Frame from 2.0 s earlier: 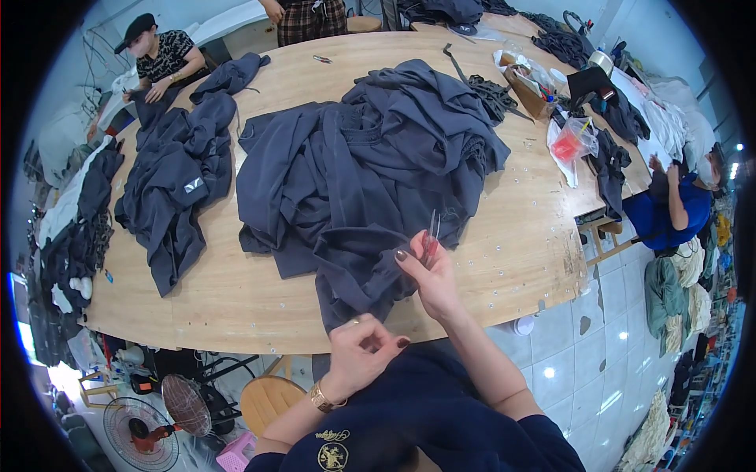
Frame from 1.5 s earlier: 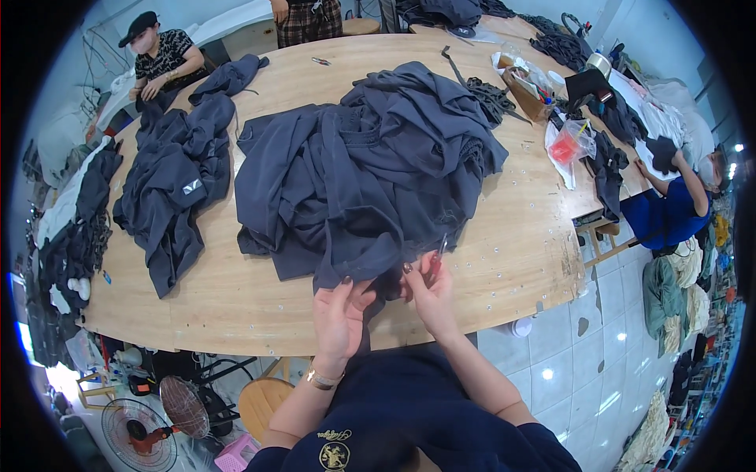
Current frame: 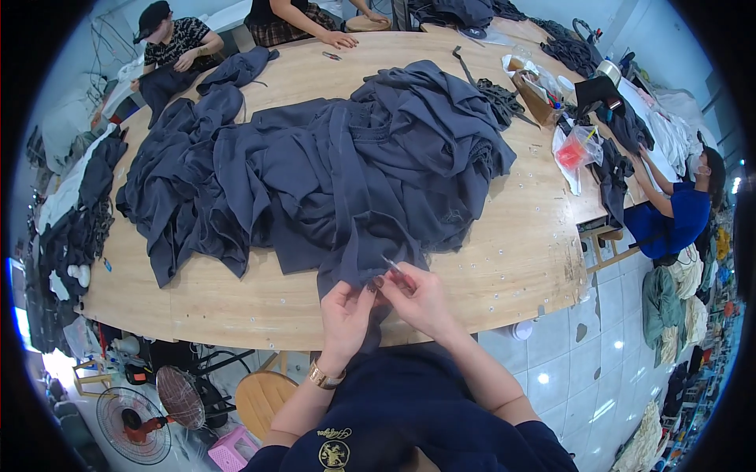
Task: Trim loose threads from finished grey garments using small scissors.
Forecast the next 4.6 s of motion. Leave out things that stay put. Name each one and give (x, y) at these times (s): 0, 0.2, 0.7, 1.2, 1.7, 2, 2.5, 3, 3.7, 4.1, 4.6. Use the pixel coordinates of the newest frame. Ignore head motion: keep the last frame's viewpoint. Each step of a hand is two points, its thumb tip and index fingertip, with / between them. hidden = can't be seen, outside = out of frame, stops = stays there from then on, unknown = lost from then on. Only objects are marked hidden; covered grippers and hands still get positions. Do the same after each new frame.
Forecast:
small red-handled thread snips: (398, 273) (405, 257) (392, 277) (387, 263) (399, 259) (385, 283) (381, 290) (392, 305) (422, 284) (369, 278) (351, 295)
grey shorts with white logo: (370, 262) (364, 258) (366, 268) (359, 270) (364, 275) (368, 269) (370, 270) (373, 277) (381, 276) (399, 274) (383, 272)
left hand: (370, 287)/(374, 275) (366, 285)/(360, 267) (369, 288)/(351, 272) (376, 289)/(372, 269) (355, 282)/(359, 274) (343, 281)/(351, 273) (355, 294)/(364, 285) (385, 320)/(387, 308) (383, 319)/(385, 314) (346, 290)/(331, 277) (328, 287)/(322, 278)
right hand: (380, 283)/(388, 283) (383, 271)/(384, 260) (372, 283)/(386, 280) (372, 272)/(382, 276) (391, 269)/(395, 269) (384, 294)/(400, 286) (380, 301)/(400, 297) (396, 319)/(411, 314) (411, 299)/(425, 295) (363, 299)/(376, 284) (359, 306)/(369, 292)

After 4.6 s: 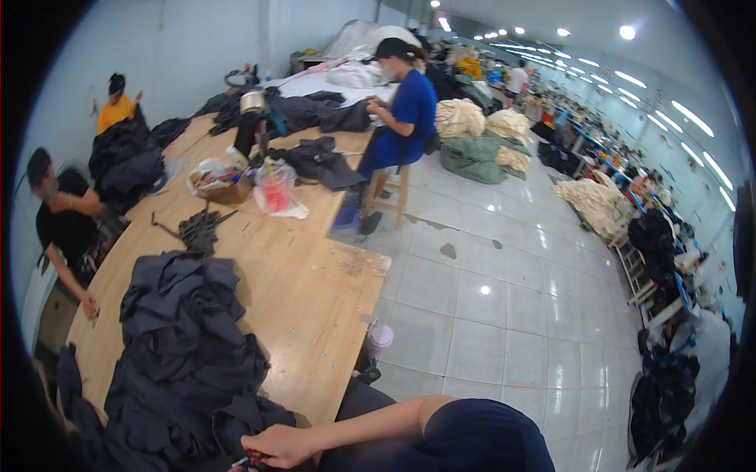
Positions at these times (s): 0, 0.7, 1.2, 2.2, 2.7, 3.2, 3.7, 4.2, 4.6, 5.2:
small red-handled thread snips: (249, 460) (258, 404) (253, 414) (239, 387) (235, 392) (249, 382) (263, 359) (343, 287) (320, 318) (311, 368)
grey shorts with white logo: (254, 425) (241, 435) (243, 437) (258, 423) (261, 428) (266, 433) (263, 440) (252, 429) (285, 442) (287, 443)
left hand: (249, 465)/(241, 464) (238, 454)/(235, 452) (240, 454)/(239, 451) (244, 454)/(223, 452) (233, 435)/(229, 428) (222, 422)/(224, 421) (217, 431)/(221, 428) (198, 454)/(183, 451) outside outside
right hand: (263, 461)/(254, 449) (263, 424)/(264, 413) (252, 427)/(250, 423) (241, 394)/(244, 389) (234, 410)/(238, 411) (251, 395)/(249, 392) (260, 382)/(258, 384) (326, 310)/(323, 308) (313, 333)/(318, 335) (317, 383)/(321, 378)

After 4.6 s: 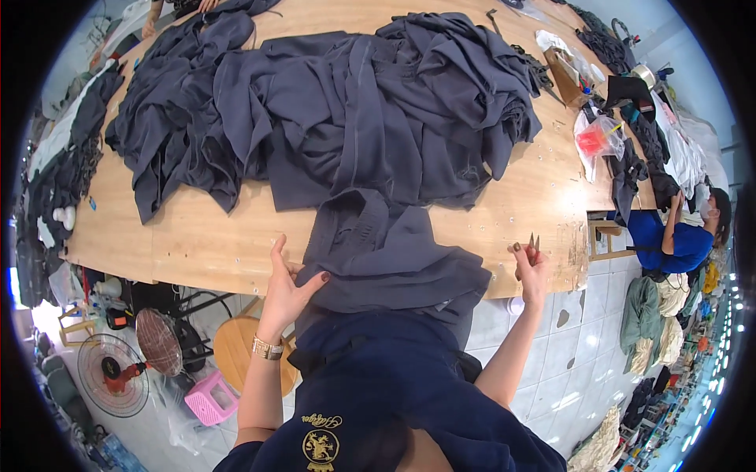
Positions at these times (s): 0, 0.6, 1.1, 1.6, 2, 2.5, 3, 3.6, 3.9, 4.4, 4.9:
small red-handled thread snips: (533, 249) (474, 254) (492, 247) (500, 242) (497, 245) (493, 241) (534, 219) (445, 223) (436, 236) (474, 231) (446, 240)
grey shorts with white logo: (390, 265) (387, 266) (386, 263) (395, 263) (403, 264) (399, 264) (408, 246) (415, 246) (416, 245) (428, 234) (431, 223)
left hand: (327, 278)/(288, 238) (325, 268)/(319, 263) (278, 218)/(278, 215) (355, 318)/(335, 294) (365, 247)/(359, 252) (352, 296)/(343, 296) (331, 212)/(344, 202) (344, 222)/(378, 214) (401, 269)/(411, 259) (366, 207)/(395, 205) (378, 215)/(400, 209)
right hand: (515, 247)/(513, 251) (462, 267)/(466, 268) (478, 255)/(481, 259) (484, 250)/(488, 256) (487, 252)/(490, 256) (484, 249)/(486, 253) (516, 215)/(512, 218) (419, 228)/(421, 233) (408, 247)/(413, 244) (444, 228)/(450, 225) (428, 228)/(433, 217)

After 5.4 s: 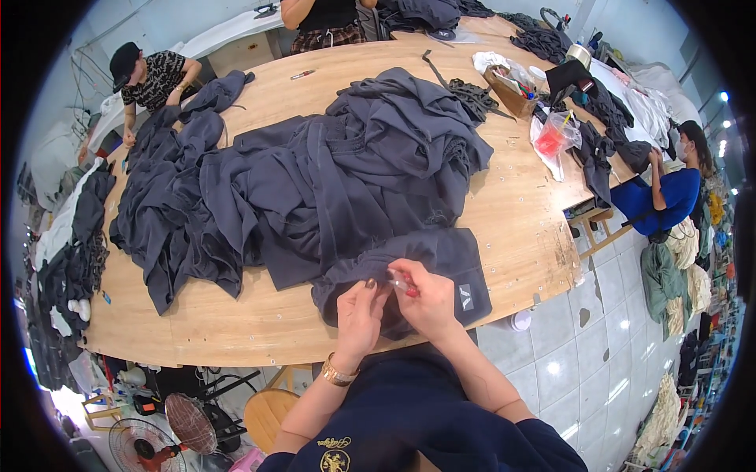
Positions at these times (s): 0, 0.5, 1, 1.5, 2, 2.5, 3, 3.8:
small red-handled thread snips: (404, 284) (418, 280) (405, 284) (384, 303) (402, 278) (393, 282) (406, 271) (544, 261)
grey shorts with white logo: (399, 271) (398, 274) (399, 272) (400, 267) (399, 269) (400, 267) (404, 273) (371, 289)
left hand: (369, 281)/(381, 291) (364, 277)/(383, 270) (368, 276)/(386, 280) (373, 286)/(381, 285) (358, 276)/(373, 274) (357, 280)/(372, 277) (357, 279)/(367, 275) (274, 293)/(278, 275)
right hand: (394, 283)/(394, 267) (399, 274)/(402, 261) (399, 283)/(401, 270) (395, 288)/(391, 274) (397, 283)/(405, 277) (388, 288)/(403, 286) (397, 280)/(413, 278) (542, 256)/(543, 263)

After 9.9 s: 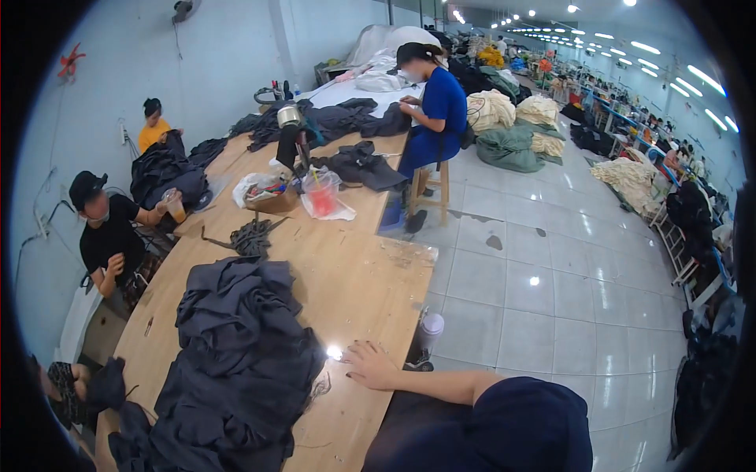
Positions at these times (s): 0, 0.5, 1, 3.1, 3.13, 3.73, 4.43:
small red-handled thread snips: (339, 354) (333, 362) (342, 344) (198, 442) (200, 442) (284, 407) (280, 419)
grey shorts: (227, 408) (227, 408) (227, 408) (260, 453) (262, 453) (301, 443) (307, 445)
right hand: (351, 373)/(345, 355) (354, 365)/(354, 357) (367, 334)/(359, 327) (244, 420)/(259, 397) (247, 421)/(261, 398) (311, 391)/(322, 380) (308, 394)/(319, 390)

